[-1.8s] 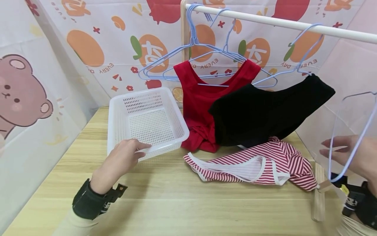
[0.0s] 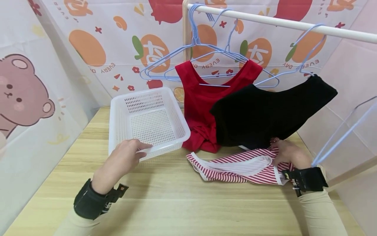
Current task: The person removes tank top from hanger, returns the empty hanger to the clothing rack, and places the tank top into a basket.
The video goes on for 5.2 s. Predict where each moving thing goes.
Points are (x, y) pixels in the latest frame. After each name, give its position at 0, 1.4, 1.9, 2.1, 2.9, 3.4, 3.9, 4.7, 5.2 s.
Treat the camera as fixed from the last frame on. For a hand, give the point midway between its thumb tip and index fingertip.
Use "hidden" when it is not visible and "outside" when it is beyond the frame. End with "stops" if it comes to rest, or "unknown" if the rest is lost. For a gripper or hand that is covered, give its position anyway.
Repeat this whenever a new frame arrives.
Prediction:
red and white striped tank top: (254, 164) (243, 162) (240, 161) (237, 160) (227, 154) (218, 149) (210, 144) (198, 134) (186, 129)
right hand: (264, 159) (256, 152) (252, 148) (251, 147) (242, 139) (232, 132) (225, 124) (210, 108) (194, 99)

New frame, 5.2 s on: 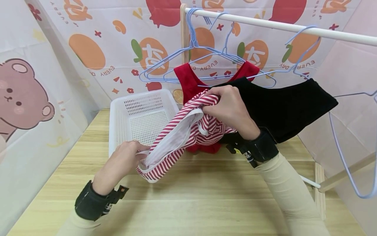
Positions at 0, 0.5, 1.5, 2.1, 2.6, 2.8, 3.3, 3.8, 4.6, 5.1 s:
white plastic basket: (147, 125) (144, 125) (135, 128) (132, 128) (134, 128) (134, 128) (137, 128) (134, 130) (154, 126) (155, 128)
red and white striped tank top: (186, 130) (176, 123) (159, 114) (154, 115) (154, 107) (154, 104) (156, 94) (150, 96) (144, 108) (145, 112)
left hand: (138, 155) (134, 158) (129, 158) (126, 158) (132, 159) (131, 160) (136, 157) (136, 158) (137, 156) (137, 155)
right hand: (193, 100) (180, 91) (159, 77) (151, 78) (153, 70) (153, 67) (158, 59) (150, 61) (139, 80) (135, 91)

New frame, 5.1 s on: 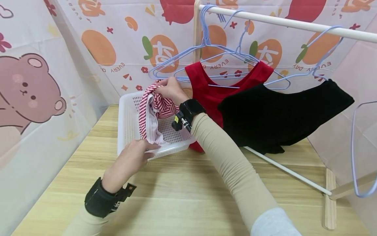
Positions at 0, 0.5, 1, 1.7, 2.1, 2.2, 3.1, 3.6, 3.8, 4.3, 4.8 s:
right hand: (145, 89) (139, 93) (142, 100) (154, 107) (165, 111) (169, 111) (213, 109) (218, 110) (219, 109) (241, 95) (272, 79)

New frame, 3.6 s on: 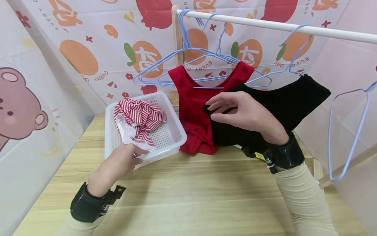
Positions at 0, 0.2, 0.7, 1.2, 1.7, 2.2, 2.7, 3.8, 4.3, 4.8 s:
black tank top: (274, 107) (274, 107) (274, 107) (274, 107) (274, 107) (260, 117) (261, 118) (258, 109) (249, 120) (243, 129)
light blue wire hanger: (289, 71) (289, 71) (289, 71) (289, 71) (289, 71) (288, 70) (285, 73) (282, 57) (263, 76) (253, 91)
right hand: (201, 112) (202, 111) (222, 96) (249, 79) (275, 66) (274, 68) (273, 73) (270, 53) (252, 74) (243, 91)

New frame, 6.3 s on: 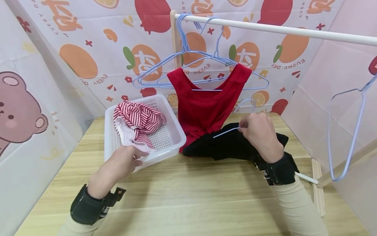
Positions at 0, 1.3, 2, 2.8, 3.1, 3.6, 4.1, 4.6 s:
light blue wire hanger: (239, 128) (243, 132) (242, 133) (242, 134) (241, 135) (239, 136) (242, 135) (245, 133)
left hand: (134, 162) (134, 161) (159, 153) (197, 148) (200, 148) (201, 147) (197, 149) (195, 148)
right hand: (230, 127) (235, 133) (233, 133) (233, 135) (232, 135) (230, 137) (232, 136) (236, 135)

